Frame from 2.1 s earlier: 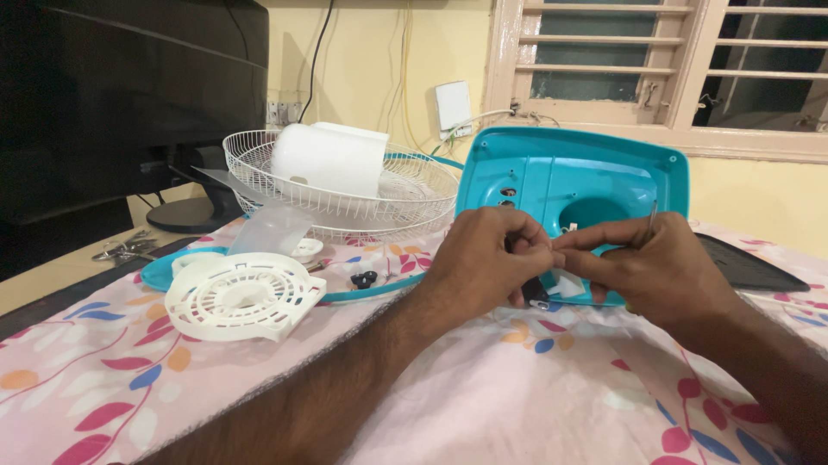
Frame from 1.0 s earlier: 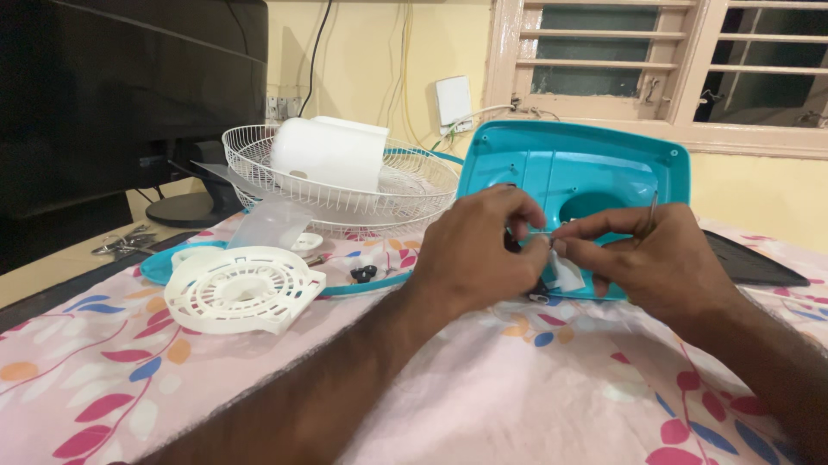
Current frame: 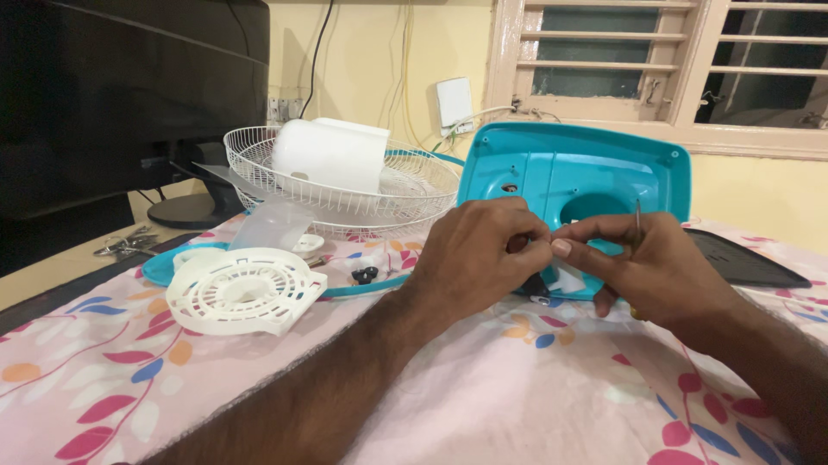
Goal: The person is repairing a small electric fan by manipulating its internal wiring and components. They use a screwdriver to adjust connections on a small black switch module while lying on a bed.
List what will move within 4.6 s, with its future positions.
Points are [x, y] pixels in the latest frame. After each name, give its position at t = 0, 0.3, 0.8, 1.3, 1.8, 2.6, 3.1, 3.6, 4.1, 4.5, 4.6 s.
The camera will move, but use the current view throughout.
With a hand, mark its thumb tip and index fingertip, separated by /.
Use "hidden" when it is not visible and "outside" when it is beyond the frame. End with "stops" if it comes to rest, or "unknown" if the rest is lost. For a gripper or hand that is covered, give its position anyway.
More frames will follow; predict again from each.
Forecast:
black switch module: [533, 283] [533, 283] [533, 283] [533, 283] [533, 283] [533, 283] [527, 274] [526, 263] [528, 244] stops
yellow-handled screwdriver: [638, 220] hidden hidden hidden [647, 225] [646, 223] [647, 224] [649, 222] [635, 225] [624, 228] [623, 228]
left hand: [547, 247]/[543, 245] [544, 238]/[528, 246] [550, 240]/[549, 238] [547, 231]/[534, 237] [530, 222]/[529, 255] [543, 240]/[534, 253] [512, 234]/[499, 265] [524, 252]/[515, 266] [514, 223]/[515, 248] stops
right hand: [558, 252]/[556, 253] [551, 252]/[556, 260] [555, 243]/[564, 266] [553, 254]/[553, 250] [565, 256]/[564, 249] [561, 253]/[568, 250] [561, 256]/[564, 247] [560, 252]/[568, 252] [565, 254]/[571, 251] [573, 247]/[572, 257] [573, 250]/[573, 260]

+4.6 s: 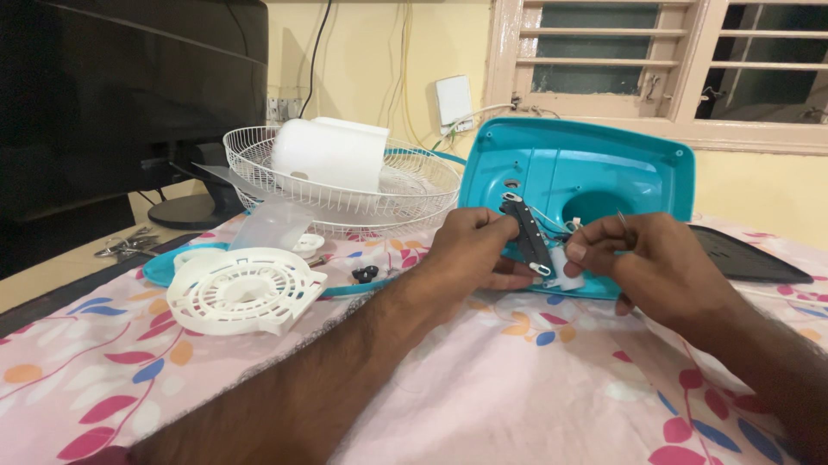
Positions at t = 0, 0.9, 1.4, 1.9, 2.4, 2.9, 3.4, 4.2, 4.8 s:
black switch module: [528, 238] [526, 276] stops
yellow-handled screwdriver: [624, 225] [626, 222] [631, 223] [629, 222] [632, 222] [631, 223] [646, 219] [642, 220] [637, 220]
left hand: [513, 223]/[518, 240] [552, 251]/[558, 224] [547, 244]/[543, 242] [559, 250]/[539, 246] [553, 257]/[546, 246] [555, 252]/[540, 252] [550, 248]/[542, 220] [544, 229]/[525, 247] [552, 228]/[551, 225]
right hand: [573, 247]/[573, 257] [567, 242]/[565, 254] [560, 244]/[564, 257] [559, 246]/[563, 256] [563, 247]/[561, 254] [556, 249]/[559, 256] [567, 236]/[567, 243] stops

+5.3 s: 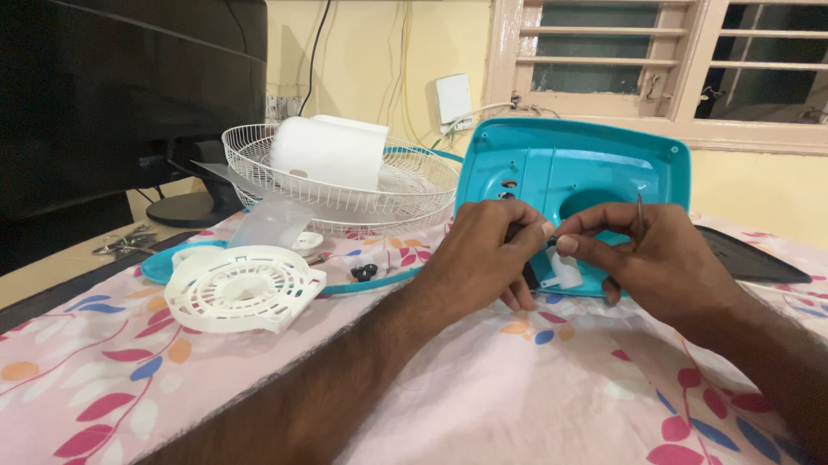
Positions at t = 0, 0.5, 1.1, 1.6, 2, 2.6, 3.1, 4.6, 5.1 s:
left hand: [550, 227]/[544, 244] [545, 197]/[532, 223] [555, 228]/[547, 241] [531, 205]/[526, 238] [551, 231]/[549, 227] [543, 233]/[539, 252] [544, 241]/[534, 254] [547, 241]/[540, 238] [522, 243]/[491, 284]

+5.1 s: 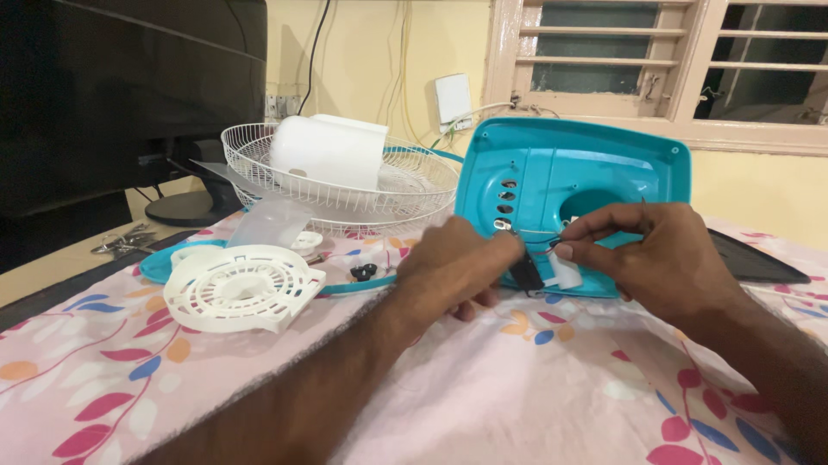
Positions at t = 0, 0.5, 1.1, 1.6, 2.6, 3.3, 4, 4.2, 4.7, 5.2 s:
black switch module: [521, 265] [513, 249] [522, 246] [526, 245] stops
left hand: [521, 243]/[490, 284] [518, 235]/[499, 256] [524, 235]/[511, 255] [531, 235]/[517, 259] [529, 236]/[521, 260] [525, 237]/[516, 262] [527, 235]/[521, 261] stops
right hand: [563, 254]/[572, 249] [556, 256]/[565, 253] [559, 273]/[563, 266] [555, 269]/[563, 266] [554, 265]/[562, 264] [554, 264]/[558, 262] [553, 263]/[558, 262] [554, 263]/[559, 262] [562, 264]/[565, 258] [558, 258]/[567, 259]

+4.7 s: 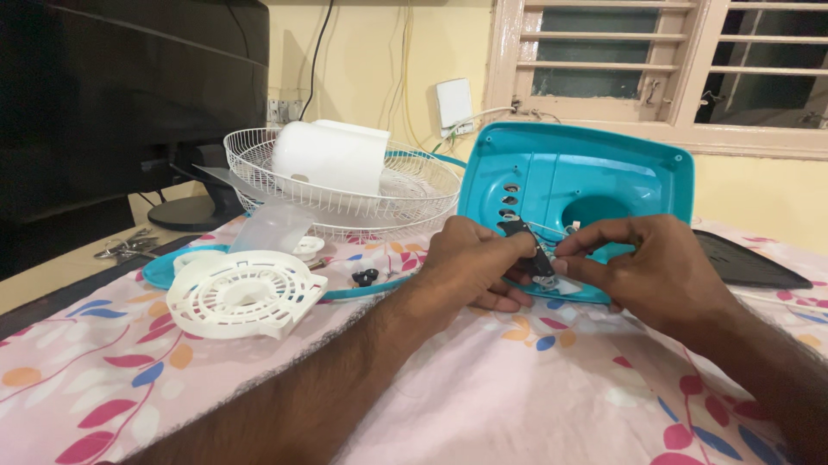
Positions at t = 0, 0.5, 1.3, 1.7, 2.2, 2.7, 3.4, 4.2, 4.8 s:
black switch module: [529, 252] [530, 253] [529, 251] [534, 281] [540, 290] stops
left hand: [532, 245]/[521, 268] [535, 248]/[524, 269] [533, 246]/[521, 268] [507, 253]/[492, 275] [545, 256]/[540, 250] [544, 253]/[535, 255] [540, 252]/[524, 258] [539, 235]/[533, 231] [548, 259]/[530, 258]
right hand: [563, 270]/[565, 264] [558, 264]/[567, 265] [551, 265]/[556, 266] [554, 262]/[561, 267] [556, 255]/[556, 264] [551, 264]/[560, 267] [550, 264]/[554, 258] [561, 264]/[563, 259] [561, 266]/[564, 260]

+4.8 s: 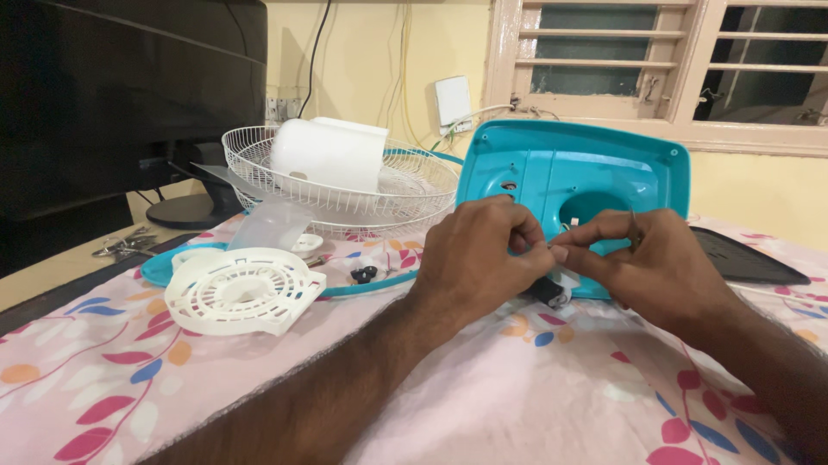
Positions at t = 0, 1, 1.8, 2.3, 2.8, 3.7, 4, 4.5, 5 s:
black switch module: [543, 289] [543, 289] [539, 275] [530, 249] [523, 237] stops
left hand: [547, 254]/[530, 253] [539, 228]/[523, 233] [533, 260]/[525, 266] [520, 247]/[516, 249] [516, 231]/[522, 240] [520, 232]/[524, 240] [520, 233]/[523, 242] stops

